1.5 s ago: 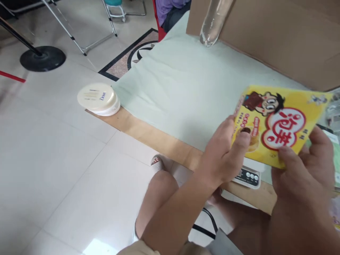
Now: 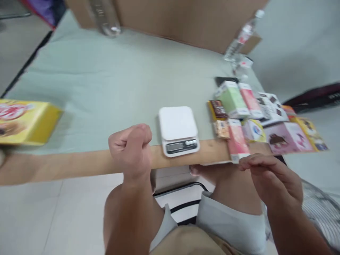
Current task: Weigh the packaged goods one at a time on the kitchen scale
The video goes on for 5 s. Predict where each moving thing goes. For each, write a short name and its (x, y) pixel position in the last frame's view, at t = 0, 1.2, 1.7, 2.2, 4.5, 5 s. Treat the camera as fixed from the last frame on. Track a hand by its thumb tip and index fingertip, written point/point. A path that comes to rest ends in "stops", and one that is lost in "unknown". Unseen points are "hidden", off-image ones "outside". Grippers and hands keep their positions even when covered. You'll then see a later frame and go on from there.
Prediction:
yellow COME ON water box: (311, 133) hidden outside (294, 139) (54, 156) (25, 155)
left hand: (148, 129)/(124, 151) outside/(334, 150) outside (296, 138)/(261, 115) unknown

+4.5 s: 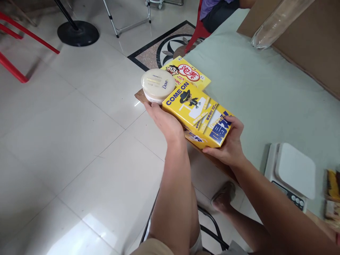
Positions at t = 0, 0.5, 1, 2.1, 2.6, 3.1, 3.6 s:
yellow COME ON water box: (198, 115) (205, 113) stops
right hand: (200, 153)/(222, 119) (225, 164)/(254, 125) outside outside unknown

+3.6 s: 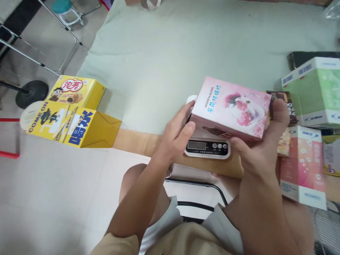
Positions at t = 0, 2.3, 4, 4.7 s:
pink glass cup box: (231, 110) (105, 98) stops
left hand: (195, 122)/(200, 101) (262, 135)/(254, 124) outside unknown

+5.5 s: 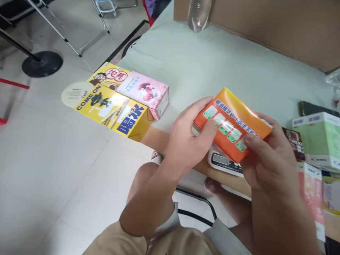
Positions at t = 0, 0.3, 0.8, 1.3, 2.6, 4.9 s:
orange soap pack: (232, 125) (209, 86) (145, 56) (129, 60) stops
left hand: (214, 120)/(217, 102) (177, 110)/(167, 91) (133, 91)/(142, 73) (112, 99)/(146, 83) (317, 131)/(279, 150) unknown
right hand: (243, 133)/(252, 118) (214, 90)/(226, 81) (144, 49)/(153, 47) (127, 54)/(134, 53) outside (311, 154)/(293, 140)

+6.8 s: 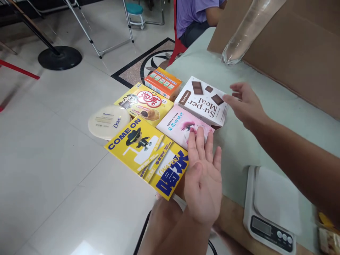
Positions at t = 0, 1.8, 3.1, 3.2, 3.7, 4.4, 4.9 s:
yellow Safeguard soap box: outside outside outside outside (294, 202) (293, 201) (234, 124)
left hand: (197, 157)/(190, 127) outside outside outside (300, 211)/(293, 199) (270, 167)/(267, 172) (234, 143)/(239, 152)

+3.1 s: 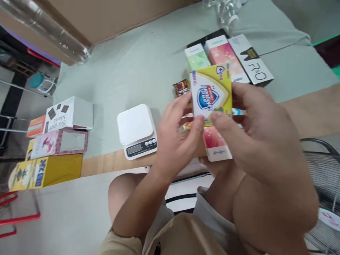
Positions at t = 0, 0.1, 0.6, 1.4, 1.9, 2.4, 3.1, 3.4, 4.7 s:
yellow Safeguard soap box: (211, 94) (169, 106) (127, 131) (126, 132) (96, 111) (94, 113) stops
white and blue Safeguard soap box: (239, 113) (239, 113) (239, 113) (239, 113) (239, 113) (239, 113) (239, 113) (239, 113) (227, 101)
left hand: (204, 113)/(198, 94) (162, 120)/(161, 102) (115, 138)/(121, 132) (94, 129)/(97, 133) (82, 131)/(85, 135) (84, 130)/(90, 125) (155, 145)/(158, 145) (193, 136)/(190, 121) (191, 141)/(184, 121)

